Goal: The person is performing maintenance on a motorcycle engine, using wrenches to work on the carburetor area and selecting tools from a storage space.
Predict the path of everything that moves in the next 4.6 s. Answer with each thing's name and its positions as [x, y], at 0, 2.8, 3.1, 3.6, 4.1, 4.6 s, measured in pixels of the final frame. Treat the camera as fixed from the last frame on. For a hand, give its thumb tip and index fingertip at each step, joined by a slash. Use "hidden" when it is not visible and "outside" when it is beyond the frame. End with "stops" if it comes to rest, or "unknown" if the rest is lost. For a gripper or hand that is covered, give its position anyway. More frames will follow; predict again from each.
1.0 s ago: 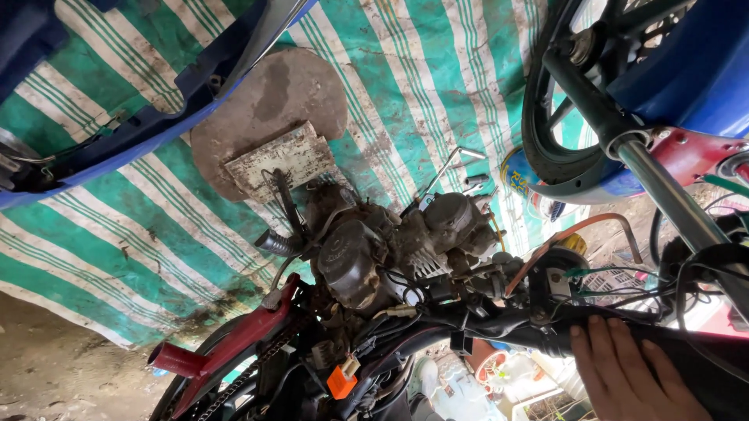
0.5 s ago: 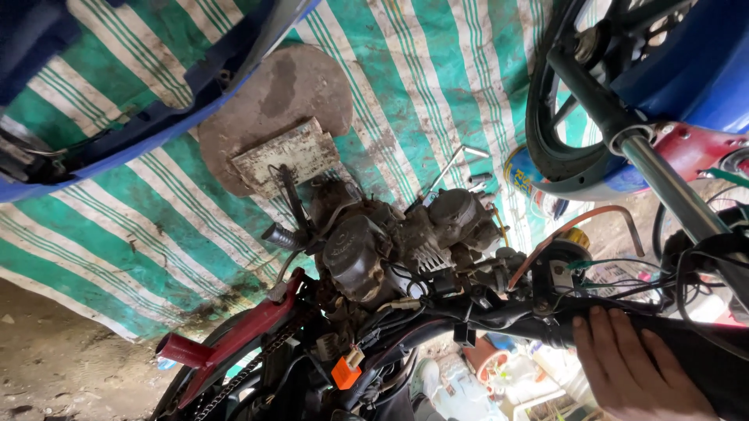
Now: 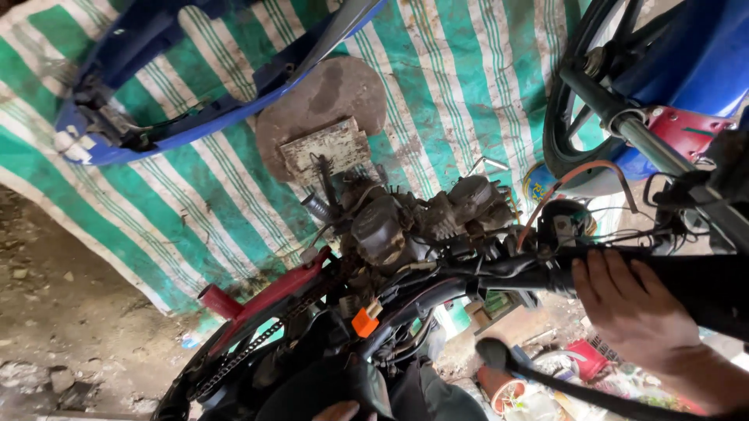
left hand: [372, 408]/[364, 403] outside outside outside outside outside

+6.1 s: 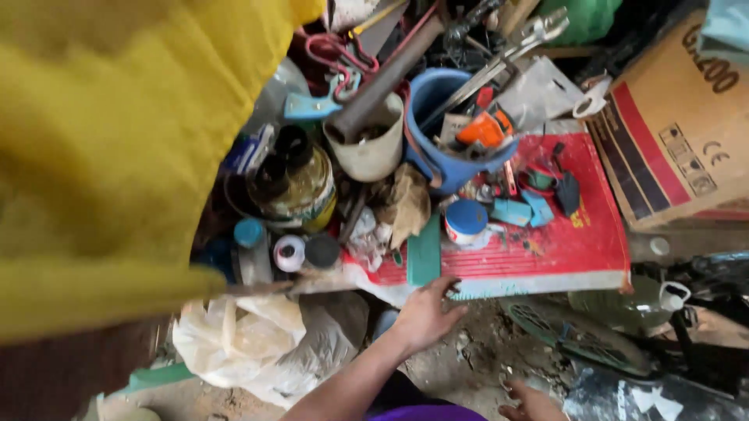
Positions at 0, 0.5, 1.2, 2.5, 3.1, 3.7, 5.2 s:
chrome torque wrench: hidden hidden hidden hidden hidden [455, 79] outside
left hand: [468, 308]/[458, 278] [464, 113]/[474, 99] [484, 109]/[493, 98] [480, 117]/[480, 108] [460, 102]/[464, 87] [472, 68]/[452, 83] outside
right hand: [496, 405]/[502, 383] [504, 355]/[510, 343] [541, 322]/[542, 316] [550, 286]/[546, 284] [535, 284]/[529, 279] [520, 294]/[510, 288] outside

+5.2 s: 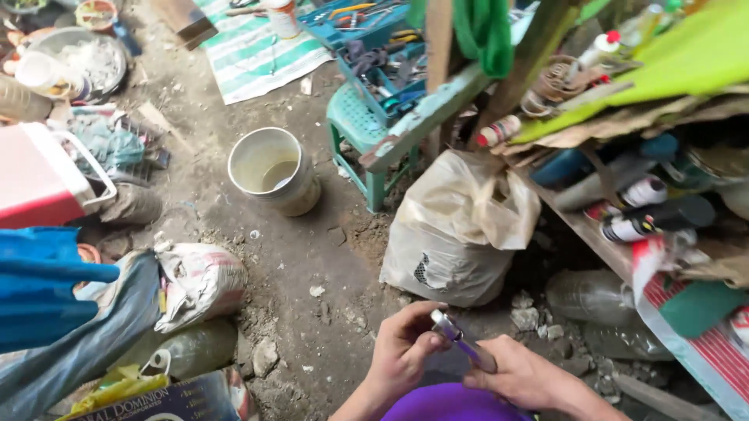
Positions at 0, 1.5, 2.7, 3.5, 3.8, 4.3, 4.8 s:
chrome torque wrench: [470, 349] [109, 11] outside outside outside outside outside
left hand: [444, 335]/[445, 310] outside outside outside outside outside outside
right hand: [460, 380]/[491, 374] [136, 36]/[136, 46] outside outside outside outside outside

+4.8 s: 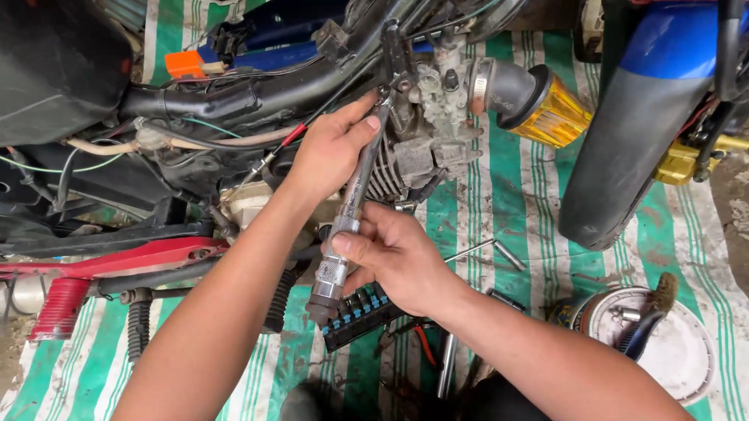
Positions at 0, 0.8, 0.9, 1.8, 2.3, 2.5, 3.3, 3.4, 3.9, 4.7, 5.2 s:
chrome torque wrench: [352, 205] [345, 208] [344, 205] [337, 212] [368, 208] [369, 217] [376, 224] [376, 224] [377, 227] [379, 226] [383, 223]
left hand: [376, 119]/[378, 95] [376, 131]/[378, 101] [374, 129]/[380, 99] [387, 142]/[374, 99] [353, 128]/[363, 95] [381, 117]/[370, 89] stops
right hand: [339, 242]/[330, 229] [325, 250]/[325, 237] [323, 245]/[322, 231] [314, 258]/[315, 235] [350, 251]/[354, 244] [354, 254]/[348, 257] [356, 280]/[353, 285] [357, 281]/[357, 288] [354, 285]/[362, 293] [357, 289]/[369, 295] [359, 292]/[366, 294]

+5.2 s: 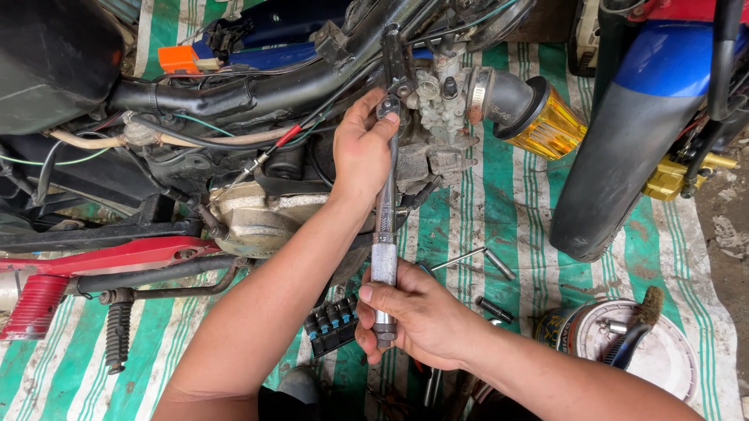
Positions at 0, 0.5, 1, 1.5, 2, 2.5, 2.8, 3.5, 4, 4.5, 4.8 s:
left hand: [393, 116]/[383, 90] [393, 116]/[384, 90] [393, 115]/[384, 90] [394, 116]/[384, 90] [392, 118]/[382, 92] [394, 118]/[383, 93] [396, 116]/[386, 92] [396, 119]/[389, 92] [412, 136]/[389, 91] [413, 152]/[382, 99] [413, 151]/[381, 100]
right hand: [361, 291]/[368, 293] [362, 292]/[367, 292] [363, 293]/[370, 295] [366, 295]/[371, 297] [368, 300]/[373, 299] [376, 302]/[382, 300] [376, 299]/[381, 297] [356, 289]/[357, 288] [368, 260]/[370, 276] [372, 261]/[387, 282] [377, 265]/[392, 281]

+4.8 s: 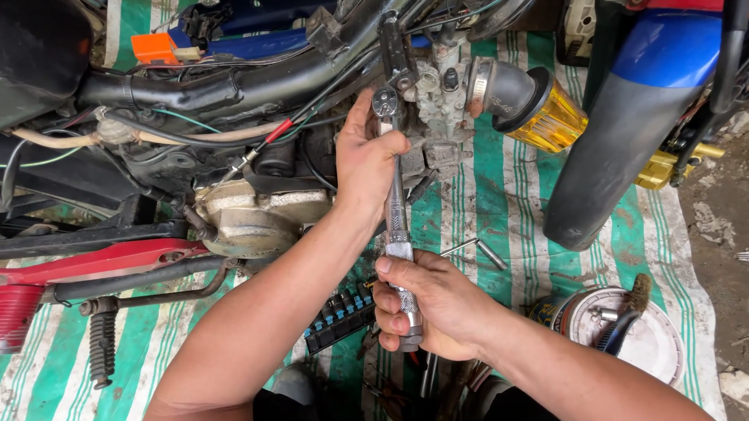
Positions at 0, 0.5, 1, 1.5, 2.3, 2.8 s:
chrome torque wrench: [396, 219] [399, 224] [390, 216] [321, 195] [357, 207] [374, 209]
left hand: [406, 144]/[371, 91] [408, 145]/[377, 93] [407, 140]/[377, 88] [371, 129]/[363, 90] [385, 137]/[384, 138] [386, 102]/[390, 82]
right hand: [373, 263]/[389, 280] [377, 265]/[397, 286] [365, 257]/[373, 277] [284, 223]/[271, 237] [347, 224]/[323, 253] [370, 216]/[348, 259]

